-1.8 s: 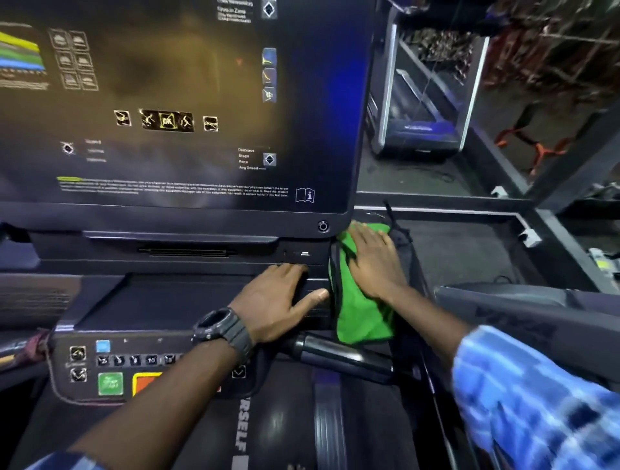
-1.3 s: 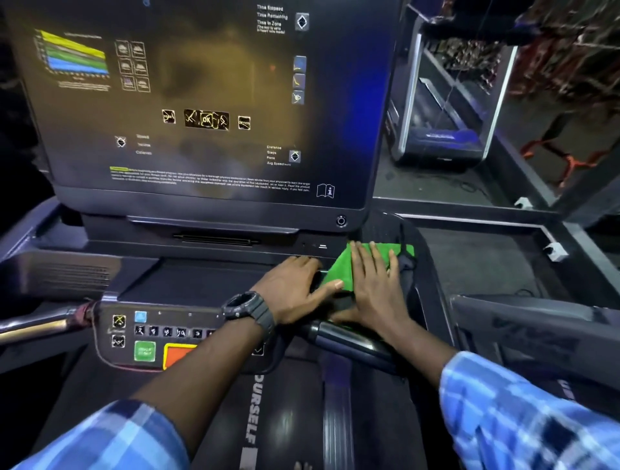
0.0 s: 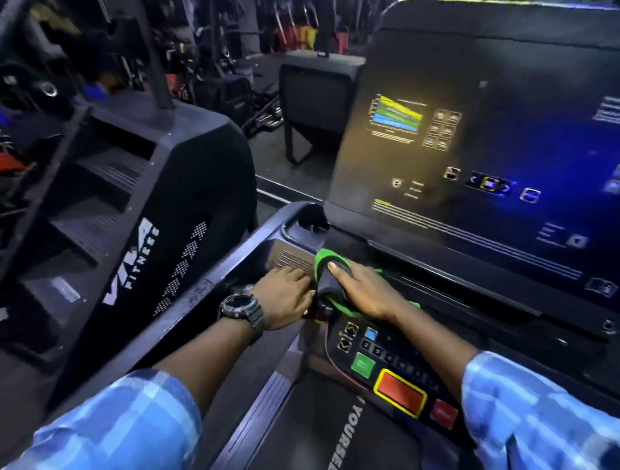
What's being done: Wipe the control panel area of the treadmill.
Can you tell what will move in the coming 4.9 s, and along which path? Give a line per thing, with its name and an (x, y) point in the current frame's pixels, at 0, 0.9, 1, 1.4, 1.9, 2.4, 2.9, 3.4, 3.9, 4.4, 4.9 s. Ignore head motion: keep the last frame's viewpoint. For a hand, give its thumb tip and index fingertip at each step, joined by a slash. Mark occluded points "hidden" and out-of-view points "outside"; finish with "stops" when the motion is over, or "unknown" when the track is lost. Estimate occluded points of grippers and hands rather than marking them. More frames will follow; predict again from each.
green and grey cleaning rag: (333, 278) (262, 297) (249, 295) (269, 309) (279, 256) (278, 248) (281, 243) (294, 239) (289, 242) (277, 248) (277, 245)
left hand: (313, 290)/(298, 294) (235, 261)/(238, 266) (237, 261)/(238, 265) (250, 260)/(247, 252) (251, 246)/(251, 244) (259, 232)/(258, 231) (267, 221)/(262, 224) (266, 226)/(259, 231) (262, 220)/(257, 228) (262, 224)/(259, 228) (259, 236)/(260, 232)
right hand: (330, 265)/(327, 263) (265, 312)/(271, 277) (237, 302)/(258, 281) (283, 322)/(265, 281) (277, 251)/(270, 226) (286, 231)/(298, 210) (282, 230)/(301, 224) (295, 221)/(308, 224) (294, 229)/(306, 227) (271, 249)/(283, 222) (277, 246)/(280, 217)

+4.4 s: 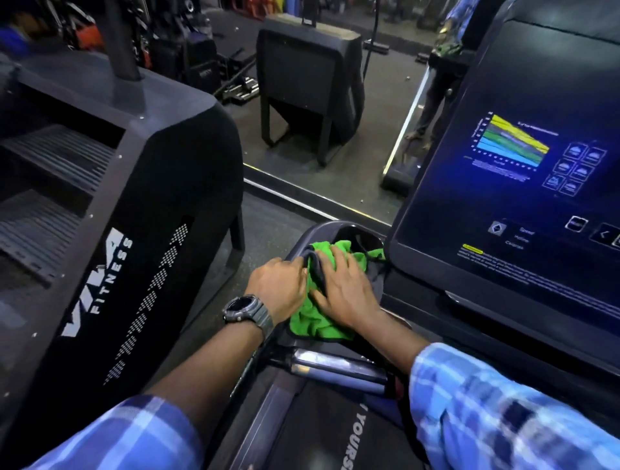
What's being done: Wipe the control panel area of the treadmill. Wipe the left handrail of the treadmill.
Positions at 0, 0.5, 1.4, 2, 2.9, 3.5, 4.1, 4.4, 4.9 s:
green and grey cleaning rag: (319, 291) (318, 287) (259, 309) (237, 374) (226, 412) (235, 396) (217, 448) (219, 423) outside
left hand: (306, 267)/(299, 269) (301, 281)/(297, 272) (257, 372)/(240, 374) outside/(187, 465) outside outside outside outside outside
right hand: (312, 293)/(322, 255) (319, 288)/(319, 250) (240, 322)/(244, 302) (239, 409)/(221, 371) (238, 421)/(219, 387) (196, 394)/(219, 352) outside/(233, 417) (197, 420)/(254, 391) outside/(220, 433)

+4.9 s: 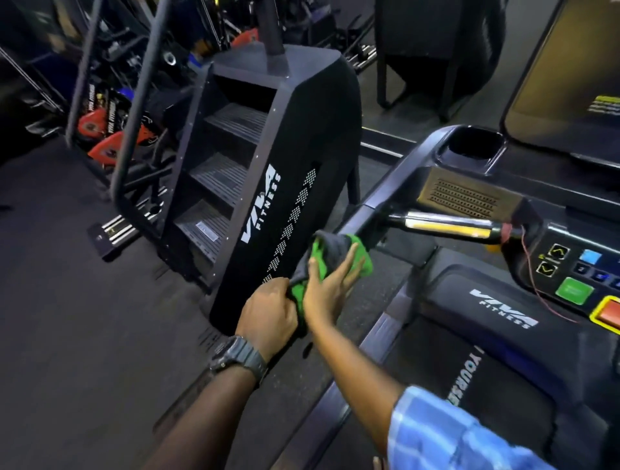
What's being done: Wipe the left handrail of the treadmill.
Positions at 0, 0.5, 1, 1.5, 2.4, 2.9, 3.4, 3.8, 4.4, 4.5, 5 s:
green and grey cleaning rag: (327, 264) (317, 277) (313, 278) (326, 273) (246, 366) (177, 418) (169, 429) (253, 363) (186, 416) (185, 418) (198, 416)
left hand: (286, 301)/(290, 297) (269, 326)/(269, 328) (268, 334)/(267, 336) (275, 302)/(277, 302) (254, 306)/(269, 297) (259, 302)/(273, 306) (267, 315)/(270, 315) (276, 323)/(273, 317) (266, 319)/(255, 323) (269, 324)/(256, 324) (255, 343)/(268, 313)
right hand: (314, 258)/(354, 246) (295, 298)/(289, 272) (300, 310)/(294, 284) (315, 286)/(313, 256) (227, 349)/(284, 330) (153, 412)/(223, 382) (141, 423)/(217, 400) (260, 329)/(296, 327) (151, 406)/(204, 351) (153, 419)/(195, 361) (154, 412)/(175, 395)

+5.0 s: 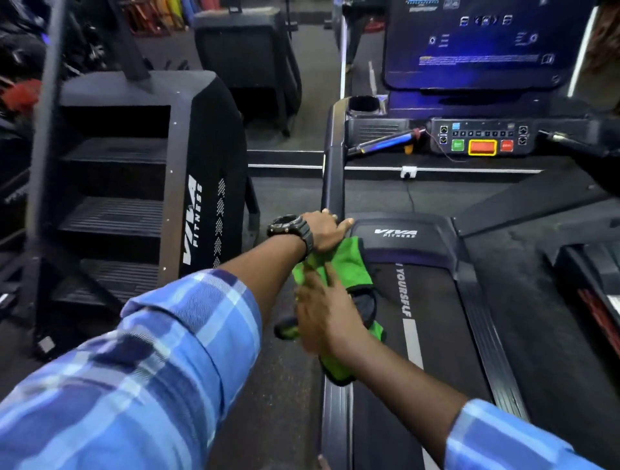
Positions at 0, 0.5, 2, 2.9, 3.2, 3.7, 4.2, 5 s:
green and grey cleaning rag: (339, 296) (335, 292) (330, 232) (337, 217) (337, 266) (311, 310) (329, 217) (314, 315)
left hand: (352, 220)/(332, 218) (334, 228)/(324, 225) (328, 156)/(335, 163) (333, 169)/(339, 172) (341, 197)/(334, 198) (336, 204)/(328, 200) (331, 180)/(341, 178) (353, 239)/(346, 235)
right hand: (300, 322)/(302, 308) (299, 313)/(308, 311) (307, 234)/(319, 226) (309, 233)/(312, 220) (307, 282)/(310, 261) (299, 277)/(327, 246) (320, 187)/(347, 188) (299, 289)/(337, 280)

